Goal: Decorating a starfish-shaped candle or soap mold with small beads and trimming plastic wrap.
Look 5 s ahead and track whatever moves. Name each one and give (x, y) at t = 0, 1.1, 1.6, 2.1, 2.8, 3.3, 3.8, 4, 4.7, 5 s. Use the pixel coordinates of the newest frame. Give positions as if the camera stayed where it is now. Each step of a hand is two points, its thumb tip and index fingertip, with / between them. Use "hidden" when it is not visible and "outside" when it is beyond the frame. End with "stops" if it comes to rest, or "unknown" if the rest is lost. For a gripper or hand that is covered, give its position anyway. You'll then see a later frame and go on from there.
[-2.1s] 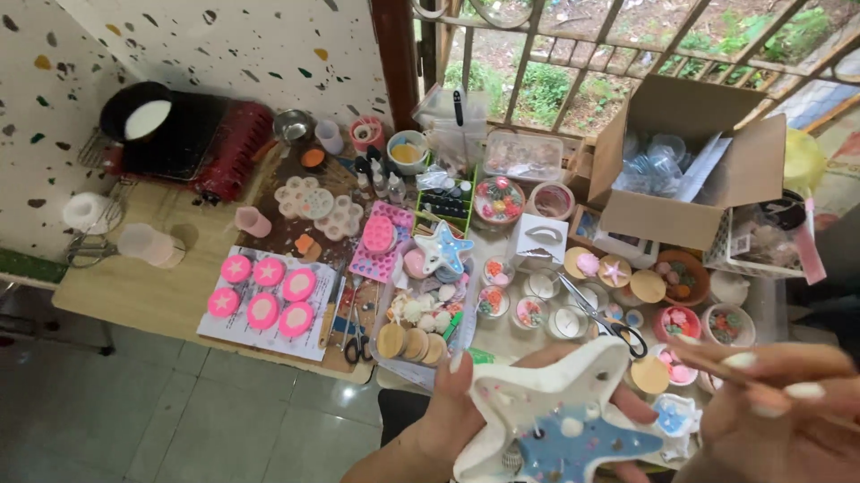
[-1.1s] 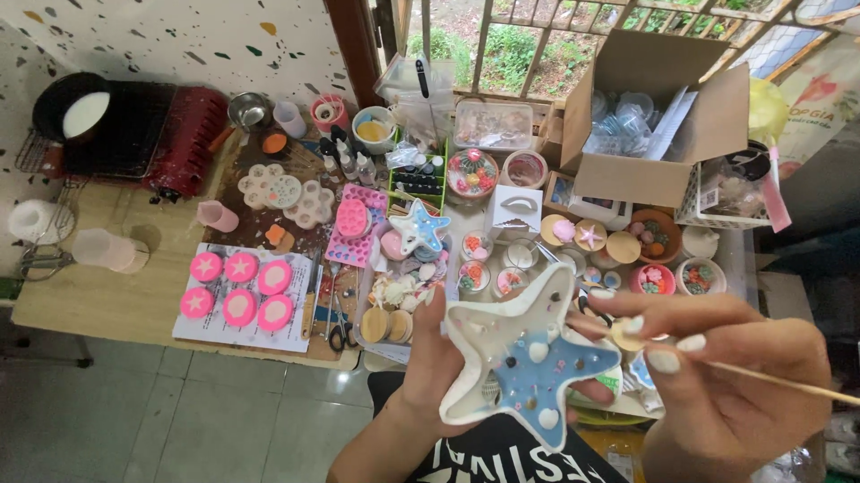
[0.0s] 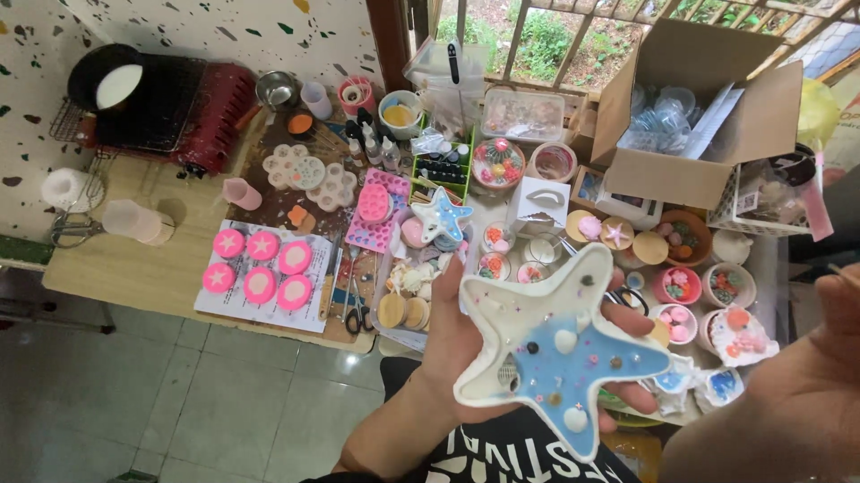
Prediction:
blue and white starfish candle: (554, 349) (536, 339) (531, 327) (515, 312) (307, 302) (333, 308) (545, 275) (593, 299) (742, 364) (631, 314)
thin wooden skewer: (844, 275) (702, 416) (776, 377) (767, 322) hidden hidden hidden hidden hidden hidden
left hand: (445, 239)/(604, 277) (424, 267)/(558, 265) (416, 255)/(573, 245) (394, 245)/(546, 235) (203, 334)/(287, 240) (241, 325)/(322, 252) (482, 236)/(554, 235) (540, 258)/(599, 269) (497, 335)/(500, 335) (501, 340)/(502, 336)
right hand: outside/(854, 309) (630, 390)/(678, 380) (793, 379)/(796, 379) (744, 315)/(763, 323) (454, 303)/(451, 296) (449, 290)/(451, 289) (616, 294)/(581, 289) (660, 306)/(629, 297) (790, 398)/(767, 374) (674, 334)/(655, 330)

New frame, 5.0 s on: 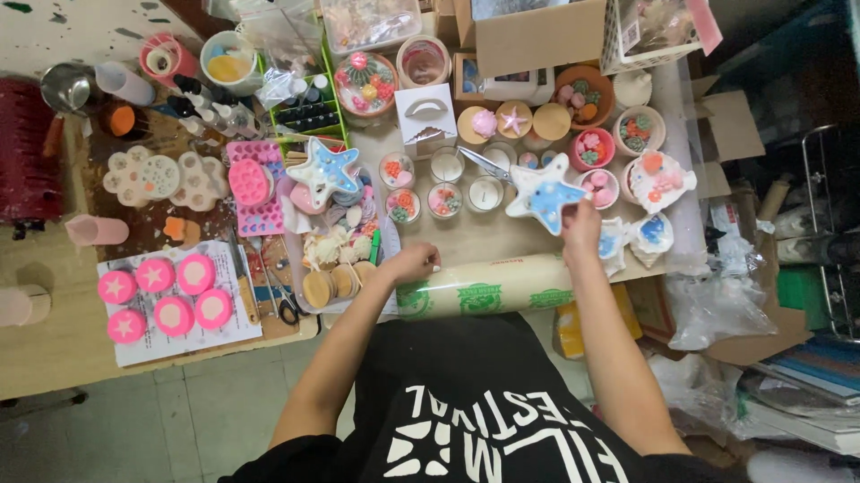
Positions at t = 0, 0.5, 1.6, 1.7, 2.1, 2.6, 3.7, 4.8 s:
blue and white starfish candle: (547, 193) (531, 183) stops
roll of plastic wrap with green print: (486, 287) (486, 287) (486, 287) (486, 287) (482, 279) (484, 273) (536, 303) (505, 321)
left hand: (437, 269)/(436, 264) (435, 263)/(433, 260) (413, 244)/(417, 253) (414, 245)/(417, 252) (433, 264)/(435, 260) (429, 263)/(434, 253) (456, 300)/(467, 281) (463, 228)/(473, 218)
right hand: (588, 196)/(571, 199) (570, 183)/(557, 192) (452, 263)/(455, 261) (455, 264)/(457, 261) (451, 256)/(453, 262) (459, 252)/(460, 257) (562, 286)/(553, 276) (539, 230)/(575, 180)

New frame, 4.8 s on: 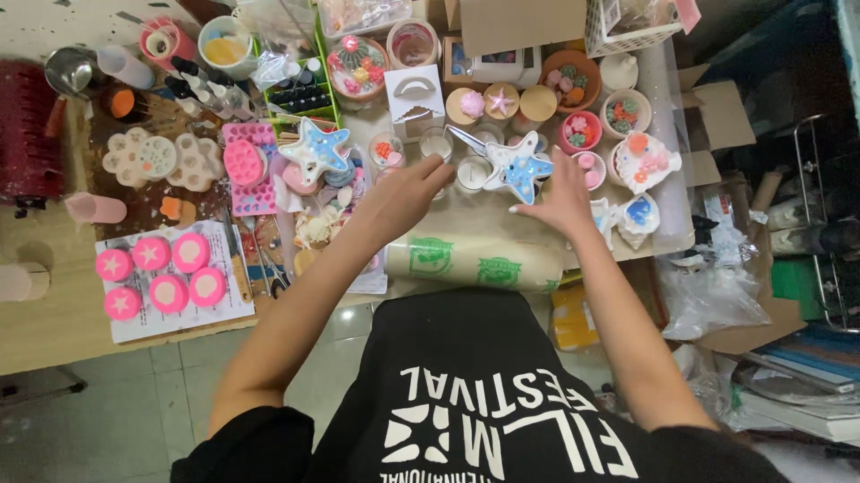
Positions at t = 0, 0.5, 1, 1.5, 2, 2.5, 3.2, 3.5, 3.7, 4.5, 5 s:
blue and white starfish candle: (516, 165) (534, 166) (467, 203) (452, 251) (440, 260) (440, 265) (453, 266) (455, 264) (460, 261) (450, 248) (447, 230)
large black-handled scissors: (473, 144) (473, 144) (473, 144) (473, 144) (473, 144) (473, 144) (473, 144) (473, 144) (473, 144) (497, 165) (576, 267)
clear sheet of plastic wrap: (433, 215) (444, 217) (444, 237) (440, 236) (435, 244) (426, 219) (452, 258) (454, 257) (459, 258) (449, 252) (449, 238)
left hand: (437, 188)/(446, 177) (447, 197)/(456, 191) (450, 235)/(456, 228) (447, 211)/(451, 204) (449, 219)/(455, 213) (435, 184)/(439, 177) (455, 241)/(457, 238) (450, 237)/(456, 236) (443, 233)/(458, 235) (432, 218)/(442, 232) (426, 199)/(442, 216)
right hand: (523, 204)/(559, 153) (526, 207)/(557, 159) (483, 225)/(479, 178) (482, 253)/(466, 230) (455, 247)/(435, 245) (454, 253)/(435, 252) (472, 255)/(454, 232) (476, 246)/(459, 252) (478, 242)/(467, 253) (510, 197)/(520, 179) (593, 271)/(561, 299)

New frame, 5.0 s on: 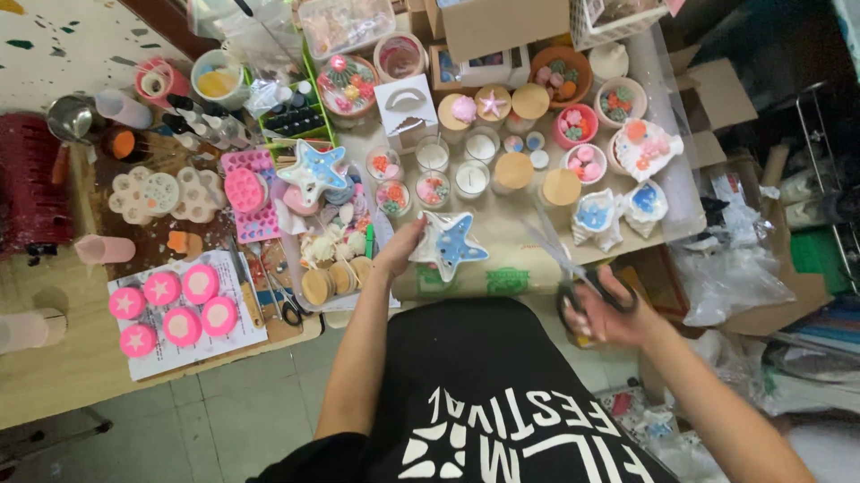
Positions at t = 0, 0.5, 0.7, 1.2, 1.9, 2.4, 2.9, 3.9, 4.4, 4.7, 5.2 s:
blue and white starfish candle: (447, 244) (449, 245) (446, 243) (446, 237) (450, 242) (445, 232) (448, 211) (442, 188) (405, 150) (423, 158) (446, 153)
large black-handled scissors: (575, 272) (540, 288) (569, 284) (502, 243) (588, 294) (572, 293) (520, 282) (453, 251) (519, 220) (543, 186) (485, 212)
clear sheet of plastic wrap: (450, 252) (451, 254) (449, 251) (449, 245) (453, 251) (450, 244) (451, 224) (443, 199) (410, 162) (429, 158) (451, 159)
left hand: (423, 216)/(441, 231) (421, 218)/(438, 227) (419, 218)/(433, 226) (415, 212)/(431, 221) (414, 216)/(432, 222) (413, 203)/(434, 211) (414, 185)/(431, 194) (411, 161)/(433, 177) (348, 136)/(386, 134) (363, 161)/(404, 149) (374, 163)/(418, 147)
right hand: (596, 272)/(567, 303) (564, 283)/(532, 307) (556, 286)/(554, 286) (495, 266)/(512, 253) (602, 296)/(613, 261) (590, 288)/(592, 264) (539, 287)/(547, 256) (473, 264)/(481, 241) (530, 246)/(543, 232) (566, 208)/(581, 188) (517, 217)/(500, 193)

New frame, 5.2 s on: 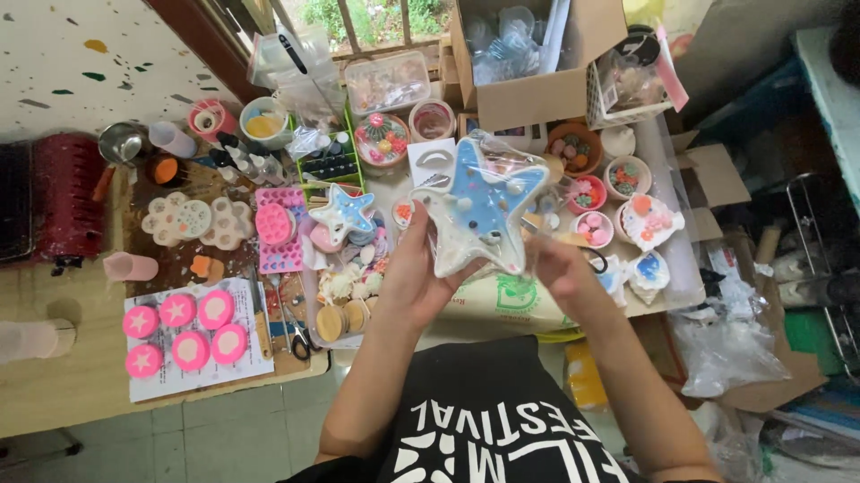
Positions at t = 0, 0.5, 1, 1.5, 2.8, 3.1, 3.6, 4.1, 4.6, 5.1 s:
blue and white starfish candle: (480, 205) (472, 207) (507, 270) (488, 301) (469, 281) (483, 276) (485, 290) (488, 306) (489, 344) (477, 282)
clear sheet of plastic wrap: (484, 211) (484, 234) (507, 270) (488, 305) (475, 281) (480, 281) (485, 293) (488, 304) (492, 336) (475, 286)
left hand: (414, 207)/(455, 197) (407, 206)/(444, 193) (442, 238)/(473, 241) (435, 255)/(470, 268) (401, 252)/(444, 241) (414, 249)/(454, 237) (418, 260)/(461, 253) (427, 272)/(469, 265) (421, 294)/(465, 289) (409, 260)/(441, 249)
right hand: (539, 270)/(523, 246) (522, 311)/(516, 314) (516, 273)/(514, 258) (507, 296)/(512, 284) (544, 240)/(545, 245) (505, 267)/(491, 248) (526, 270)/(513, 260) (536, 273)/(541, 269) (537, 226)/(547, 227) (508, 284)/(490, 268)

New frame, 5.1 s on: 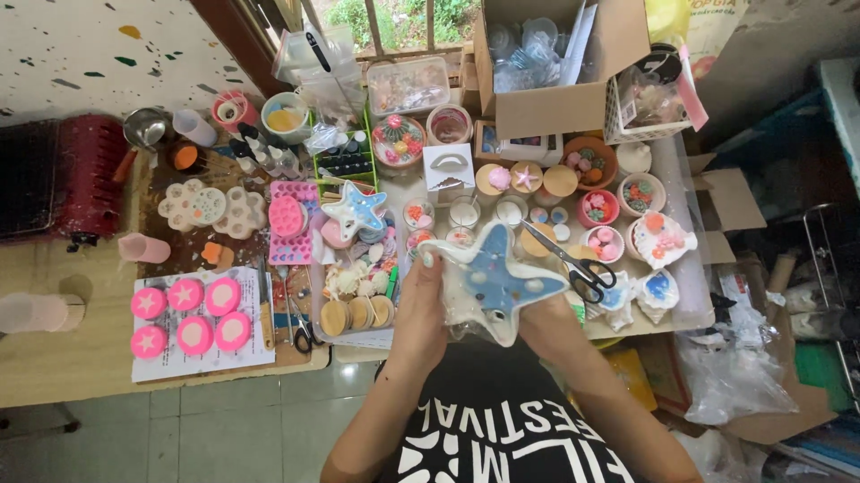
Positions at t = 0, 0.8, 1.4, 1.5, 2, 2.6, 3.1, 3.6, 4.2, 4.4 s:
blue and white starfish candle: (492, 283) (506, 304) (529, 242) (518, 218) (509, 274) (507, 310) (499, 324) (490, 309) (485, 299) (485, 278)
clear sheet of plastic wrap: (489, 287) (504, 307) (524, 245) (515, 218) (508, 271) (512, 305) (510, 305) (490, 309) (495, 293) (488, 278)
left hand: (426, 256)/(458, 248) (451, 263)/(481, 260) (422, 228)/(489, 223) (436, 261)/(487, 229) (451, 284)/(510, 264) (480, 332)/(545, 263) (471, 345)/(548, 291) (469, 319)/(522, 278) (459, 300)/(525, 265) (453, 274)/(494, 262)
right hand: (522, 286)/(504, 270) (547, 274)/(525, 234) (589, 240)/(562, 227) (577, 254)/(566, 236) (613, 263)/(626, 241) (556, 262)/(562, 260) (569, 219)/(563, 228) (513, 274)/(508, 266) (563, 242)/(559, 244) (527, 296)/(536, 296)

